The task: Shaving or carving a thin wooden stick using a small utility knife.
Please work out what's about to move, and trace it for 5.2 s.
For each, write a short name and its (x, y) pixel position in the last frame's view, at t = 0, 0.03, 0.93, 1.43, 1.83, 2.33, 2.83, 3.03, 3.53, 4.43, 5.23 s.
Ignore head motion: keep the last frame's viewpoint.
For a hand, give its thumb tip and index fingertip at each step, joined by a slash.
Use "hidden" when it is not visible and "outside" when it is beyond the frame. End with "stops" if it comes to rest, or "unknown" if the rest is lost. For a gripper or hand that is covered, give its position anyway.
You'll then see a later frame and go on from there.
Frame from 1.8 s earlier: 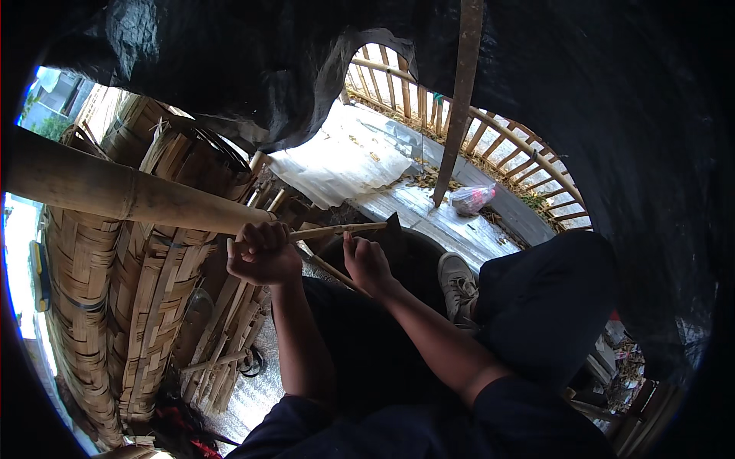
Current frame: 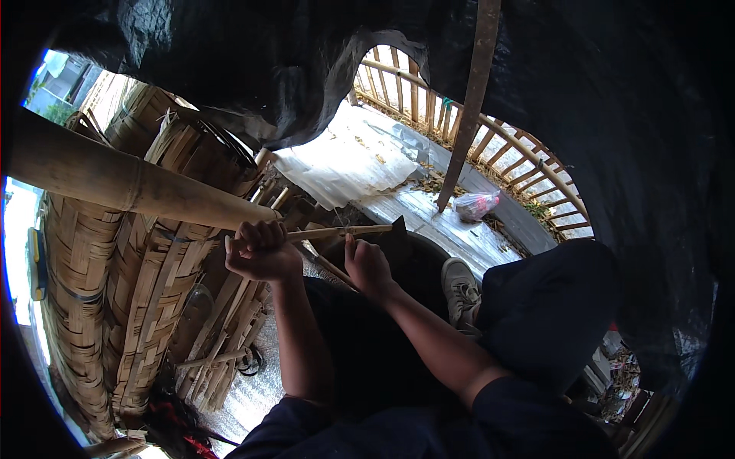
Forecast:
small green-handled knife: (347, 232) (344, 232) (330, 230) (361, 232) (355, 227) (326, 233) (351, 233) (329, 234) (354, 232) (353, 232) (325, 232)
right hand: (349, 237)/(352, 255) (343, 238)/(346, 256) (342, 235)/(343, 254) (357, 236)/(356, 251) (355, 234)/(354, 252) (334, 238)/(335, 254) (348, 236)/(347, 254) (336, 236)/(337, 255) (353, 232)/(353, 251) (357, 230)/(354, 253) (333, 233)/(334, 255)

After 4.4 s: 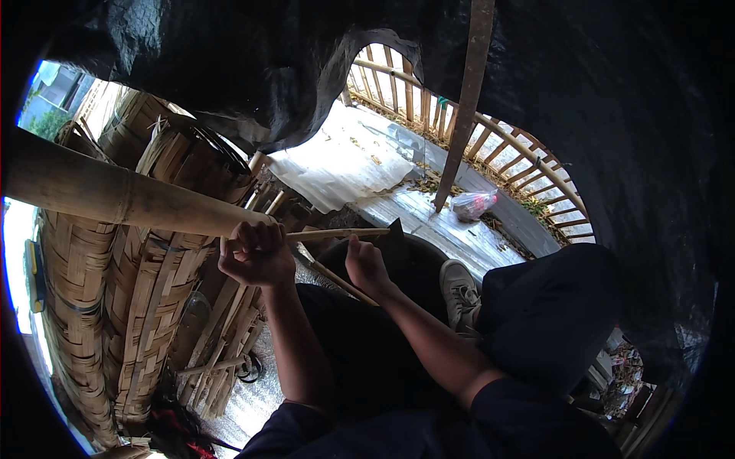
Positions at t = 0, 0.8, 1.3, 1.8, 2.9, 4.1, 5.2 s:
small green-handled knife: (351, 235) (323, 236) (353, 231) (341, 234) (325, 233) (332, 229) (314, 230)
right hand: (356, 233)/(353, 256) (331, 237)/(333, 259) (349, 234)/(352, 251) (347, 237)/(346, 254) (334, 239)/(337, 256) (336, 236)/(335, 254) (326, 232)/(335, 256)

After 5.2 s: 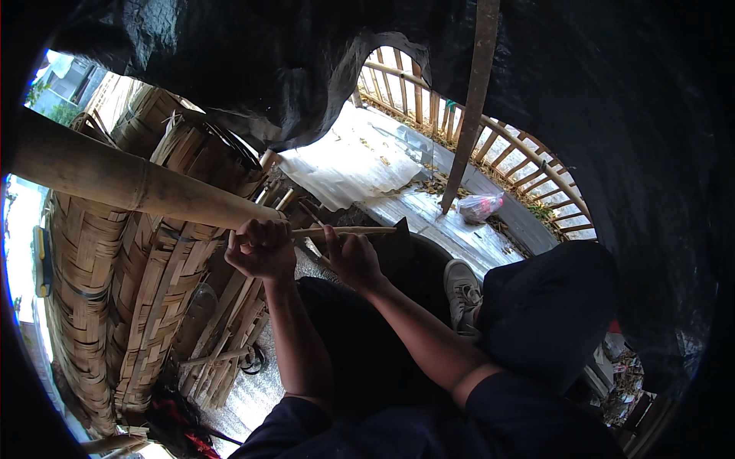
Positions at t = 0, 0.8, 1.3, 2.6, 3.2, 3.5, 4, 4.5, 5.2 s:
small green-handled knife: (322, 225) (352, 225) (325, 224) (371, 225) (376, 232) (339, 230) (333, 229) (341, 230) (380, 231)
right hand: (333, 227)/(341, 251) (352, 225)/(359, 250) (327, 230)/(337, 251) (368, 231)/(376, 233) (378, 234)/(379, 246) (348, 235)/(351, 244) (342, 236)/(349, 246) (351, 233)/(355, 248) (377, 231)/(379, 244)

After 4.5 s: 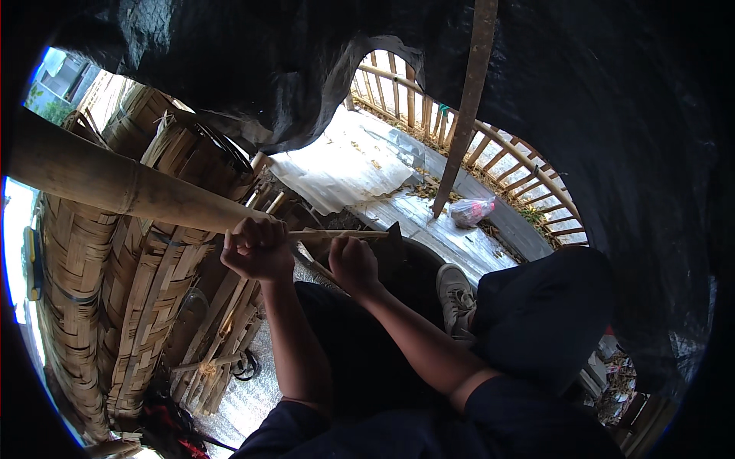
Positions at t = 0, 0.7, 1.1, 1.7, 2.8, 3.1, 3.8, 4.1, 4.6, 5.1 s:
small green-handled knife: (332, 235) (371, 236) (377, 237) (362, 231) (329, 235) (368, 235) (363, 244) (394, 220) (371, 232) (374, 235)
right hand: (343, 238)/(346, 253) (368, 236)/(370, 249) (374, 239)/(378, 245) (367, 235)/(369, 250) (343, 236)/(345, 243) (379, 234)/(381, 248) (371, 240)/(375, 250) (393, 218)/(401, 227) (371, 234)/(375, 244) (371, 231)/(374, 241)

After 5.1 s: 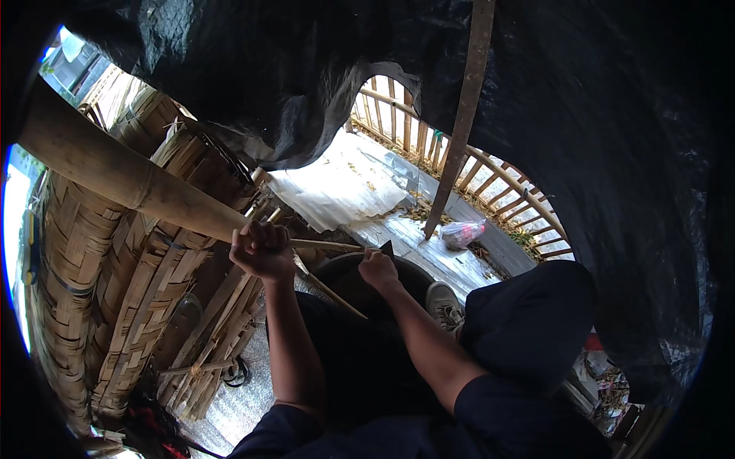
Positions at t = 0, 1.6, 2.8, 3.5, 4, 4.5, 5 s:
small green-handled knife: (366, 252) (383, 260) (362, 252) (366, 257) (345, 253) (375, 264) (385, 263)
right hand: (364, 249)/(366, 259) (370, 255)/(368, 265) (365, 252)/(365, 260) (368, 258)/(371, 268) (352, 258)/(357, 266) (371, 263)/(374, 273) (382, 262)/(384, 272)

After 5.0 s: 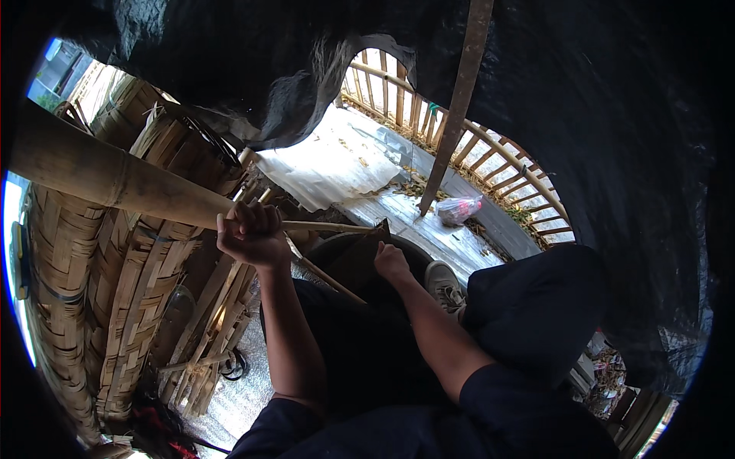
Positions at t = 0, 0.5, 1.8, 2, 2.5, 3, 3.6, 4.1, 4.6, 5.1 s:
thin bamboo stick: (302, 225) (297, 227) (313, 238) (319, 239) (323, 243) (329, 249) (306, 218) (286, 216) (284, 220) (297, 218)
small green-handled knife: (380, 242) (364, 241) (432, 174) (426, 198) (393, 200) (397, 200) (383, 224) (340, 235) (329, 240) (356, 245)
left hand: (215, 216)/(245, 232) (212, 218)/(241, 233) (251, 221)/(289, 225) (269, 219)/(297, 228) (266, 228)/(295, 247) (260, 243)/(289, 258) (323, 198)/(320, 229) (291, 193)/(298, 219) (300, 198)/(306, 227) (311, 194)/(315, 225)
right hand: (377, 242)/(380, 252) (370, 243)/(372, 255) (446, 175)/(434, 216) (433, 193)/(421, 223) (400, 204)/(390, 228) (402, 201)/(389, 226) (386, 223)/(381, 244) (342, 243)/(344, 249) (341, 244)/(344, 256) (353, 245)/(356, 254)

